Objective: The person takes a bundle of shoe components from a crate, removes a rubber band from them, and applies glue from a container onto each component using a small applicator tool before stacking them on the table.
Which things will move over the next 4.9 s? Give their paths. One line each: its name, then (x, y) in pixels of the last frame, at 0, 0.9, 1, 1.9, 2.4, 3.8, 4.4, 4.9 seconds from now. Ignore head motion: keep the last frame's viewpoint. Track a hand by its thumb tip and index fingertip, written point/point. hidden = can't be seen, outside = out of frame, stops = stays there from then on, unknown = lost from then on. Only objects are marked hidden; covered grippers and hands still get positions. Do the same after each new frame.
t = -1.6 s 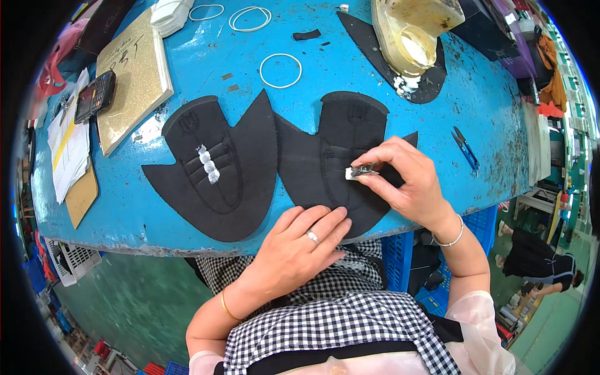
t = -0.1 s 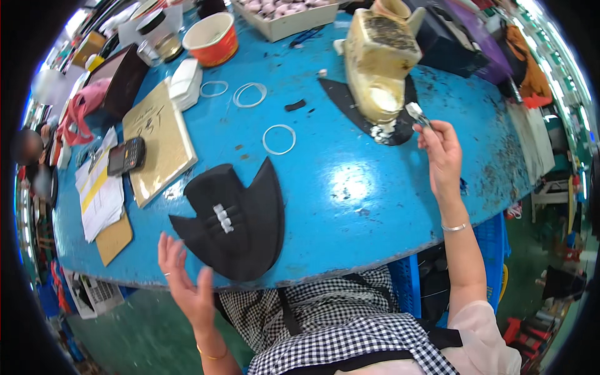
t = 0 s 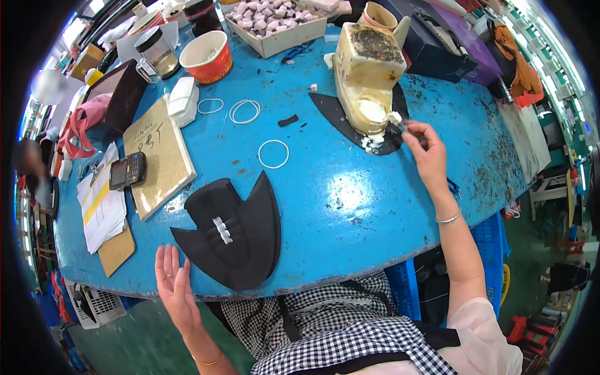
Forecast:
black shoe upper piece: (276, 225) (335, 196) hidden hidden hidden hidden hidden hidden
black shoe upper piece: (228, 232) (314, 262) (360, 223) (508, 163) stops
bundle of black shoe uppers: hidden hidden hidden (403, 261) (401, 263) (388, 301) (345, 297) (319, 294)
white rubber band: hidden hidden hidden (398, 273) (398, 271) (380, 304) (323, 318) (303, 175)
left hand: (178, 270)/(157, 247) (272, 303)/(272, 271) (287, 293)/(287, 256) (296, 263)/(304, 259) (294, 258)/(302, 256) (361, 330)/(360, 285) (308, 329)/(313, 281) (276, 322)/(293, 275)
right hand: (404, 135)/(406, 131) (358, 247)/(349, 227) (407, 211)/(402, 197) (414, 267)/(419, 263) (410, 262)/(422, 250) (436, 288)/(435, 291) (370, 296)/(373, 291) (312, 182)/(315, 185)

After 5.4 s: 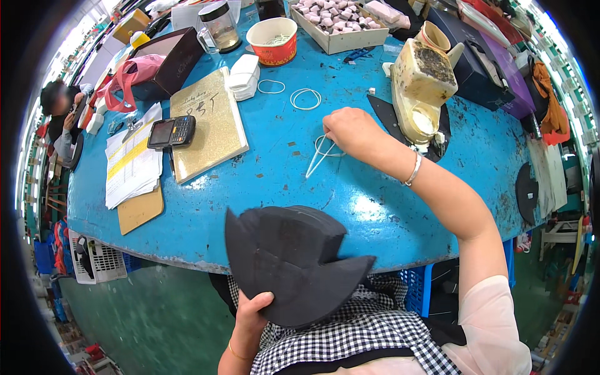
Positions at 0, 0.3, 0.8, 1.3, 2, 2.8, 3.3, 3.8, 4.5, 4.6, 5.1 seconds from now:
small metal glue applicator with white tip: (439, 142) (439, 142) (439, 142) (446, 124) (433, 119) (399, 216) (402, 218) (427, 194) (400, 218) (405, 212) (436, 110)
bundle of black shoe uppers: (289, 262) (268, 272) (357, 223) (386, 211) stops
white rubber band: (317, 159) (319, 93) (307, 86) stops
white rubber band: (329, 145) (326, 100) (309, 98) stops
black shoe upper piece: hidden hidden hidden hidden (387, 210) (387, 210) (387, 210) (288, 207) stops
black shoe upper piece: hidden hidden hidden hidden hidden hidden hidden (389, 209) (389, 209) (389, 209) (289, 201)
left hand: (270, 297)/(272, 263) (251, 307)/(248, 271) (337, 260)/(325, 226) (345, 246)/(335, 223) (374, 280)/(386, 264) (380, 277)/(389, 259) (384, 274)/(391, 258) (299, 259)/(308, 242) (378, 276)/(386, 258) (375, 275)/(387, 257) (292, 262)/(305, 247)
right hand: (331, 133)/(334, 132) (324, 93)/(323, 89) (452, 125)/(452, 125) (448, 132)/(448, 126) (432, 123)/(435, 113) (398, 223)/(402, 208) (405, 221)/(410, 207) (428, 196)/(429, 181) (396, 225)/(401, 210) (407, 216)/(412, 200) (431, 110)/(432, 105)

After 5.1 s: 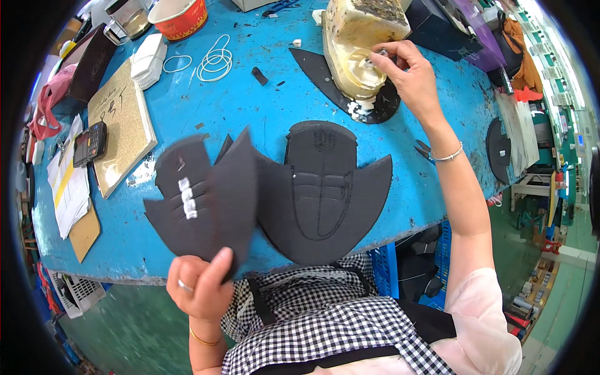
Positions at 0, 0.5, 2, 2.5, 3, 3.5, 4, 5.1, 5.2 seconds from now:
small metal glue applicator with white tip: (380, 56) (378, 108) (393, 152) (348, 189) (338, 189) (398, 161) (339, 165) (381, 65) (384, 69)
black shoe upper piece: (321, 192) (321, 192) (321, 200) (194, 207) (194, 207) (194, 207) hidden hidden hidden
black shoe upper piece: hidden hidden hidden (323, 198) (323, 198) (228, 213) (192, 204) hidden hidden
left hand: (223, 267)/(228, 253) (320, 278)/(326, 261) (321, 275)/(334, 256) (278, 271)/(279, 249) (327, 272)/(331, 251) (248, 282)/(261, 260) (318, 272)/(322, 251) (306, 278)/(314, 258) (313, 273)/(322, 254)
right hand: (373, 58)/(375, 51) (379, 109)/(377, 101) (397, 153)/(398, 135) (345, 194)/(349, 177) (338, 198)/(342, 185) (402, 159)/(405, 142) (335, 177)/(342, 161) (379, 67)/(384, 58) (383, 71)/(388, 61)

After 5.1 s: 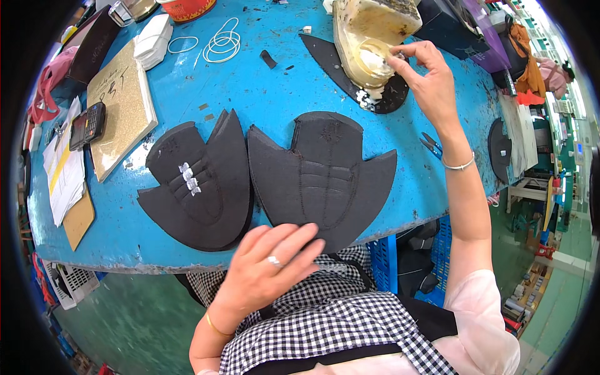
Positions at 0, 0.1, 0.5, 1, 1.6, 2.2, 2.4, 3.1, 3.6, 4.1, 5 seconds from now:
small metal glue applicator with white tip: (392, 59) (395, 62) (347, 182) (340, 194) (355, 173) (337, 186) (362, 170) (341, 183) (335, 192) (398, 51) (338, 180)
black shoe upper piece: hidden hidden hidden hidden (324, 182) (324, 182) (324, 182) (193, 181) (193, 181) (193, 181) hidden
black shoe upper piece: hidden hidden hidden hidden hidden hidden hidden (325, 181) (325, 181) (255, 185) (199, 179)
left hand: (308, 267)/(318, 246) (316, 263)/(326, 242) (327, 255)/(334, 238) (331, 260)/(336, 239) (245, 243)/(250, 223) (319, 260)/(324, 238) (319, 261)/(328, 238) (303, 261)/(310, 237) (317, 259)/(323, 236) (262, 267)/(283, 250) (324, 255)/(330, 236)
right hand: (390, 61)/(395, 52) (394, 64)/(398, 55) (346, 189)/(348, 173) (339, 204)/(342, 188) (357, 174)/(360, 161) (336, 196)/(341, 182) (358, 178)/(364, 162) (340, 188)/(342, 174) (336, 198)/(340, 185) (394, 50)/(397, 43) (338, 183)/(340, 167)

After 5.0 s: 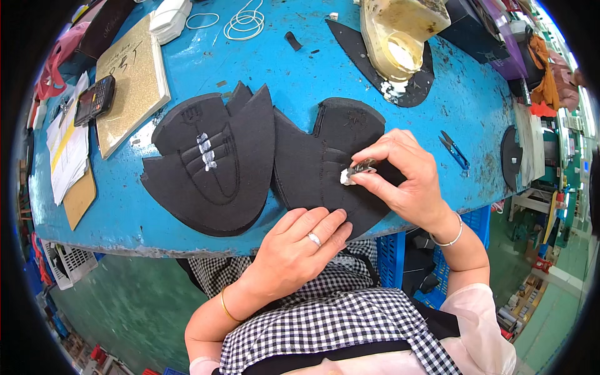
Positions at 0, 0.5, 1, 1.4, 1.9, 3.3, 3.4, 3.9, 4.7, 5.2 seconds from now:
small metal glue applicator with white tip: (357, 171) (380, 167) (398, 145) (354, 160) (402, 128) (351, 172) (358, 146) (399, 144) (353, 157) (379, 150)
black shoe upper piece: (344, 169) (344, 169) (225, 160) (222, 158) (222, 158) hidden hidden hidden hidden hidden
black shoe upper piece: hidden hidden (342, 170) (342, 170) (346, 168) (198, 165) (198, 165) (198, 165) hidden hidden
black shoe upper piece: hidden hidden hidden hidden hidden (340, 169) (340, 169) (341, 175) (212, 166) (212, 166)
left hand: (335, 246)/(344, 227) (338, 243)/(350, 222) (262, 232)/(267, 220) (325, 248)/(336, 226) (333, 240)/(345, 222) (329, 247)/(338, 228) (330, 247)/(338, 228) (331, 246)/(346, 226) (327, 251)/(336, 229) (329, 243)/(342, 223)
right hand: (356, 174)/(361, 158) (380, 169)/(390, 153) (402, 145)/(404, 132) (353, 164)/(361, 150) (402, 127)/(408, 116) (352, 172)/(359, 158) (357, 154)/(363, 140) (399, 149)/(406, 134) (351, 160)/(360, 146) (385, 149)/(392, 135)

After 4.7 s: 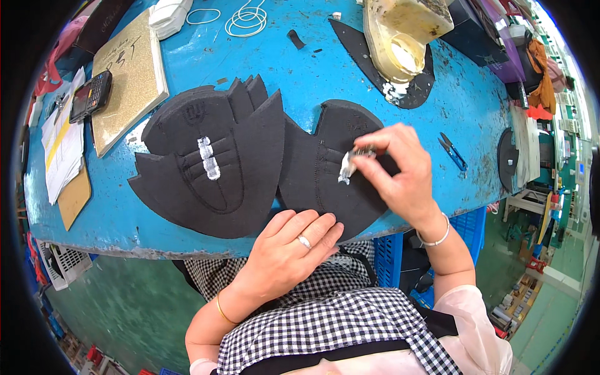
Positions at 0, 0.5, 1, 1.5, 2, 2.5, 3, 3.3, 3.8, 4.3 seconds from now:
small metal glue applicator with white tip: (356, 157) (383, 151) (417, 47) (415, 62) (357, 167) (357, 179) (434, 121) (369, 161) (352, 174) (418, 48)
black shoe upper piece: (343, 171) (343, 167) (274, 181) (215, 165) (215, 165) (215, 165) (215, 165) hidden hidden hidden
black shoe upper piece: hidden hidden (346, 169) (346, 169) (346, 169) (346, 169) (340, 196) (224, 157) stops
black shoe upper piece: hidden hidden hidden hidden hidden hidden hidden (345, 168) (345, 168) (380, 210)
left hand: (328, 251)/(338, 229) (331, 243)/(345, 223) (292, 270)/(306, 266) (319, 245)/(333, 227) (336, 243)/(345, 221) (337, 244)/(346, 222) (325, 273)/(343, 272) (298, 249)/(311, 228) (330, 246)/(338, 224) (352, 287)/(374, 274)
right hand: (355, 160)/(363, 146) (389, 150)/(396, 136) (412, 47)/(417, 40) (414, 63)/(418, 55) (356, 170)/(362, 155) (357, 183)/(365, 166) (445, 118)/(438, 107) (365, 166)/(369, 151) (348, 185)/(357, 171) (420, 47)/(421, 43)

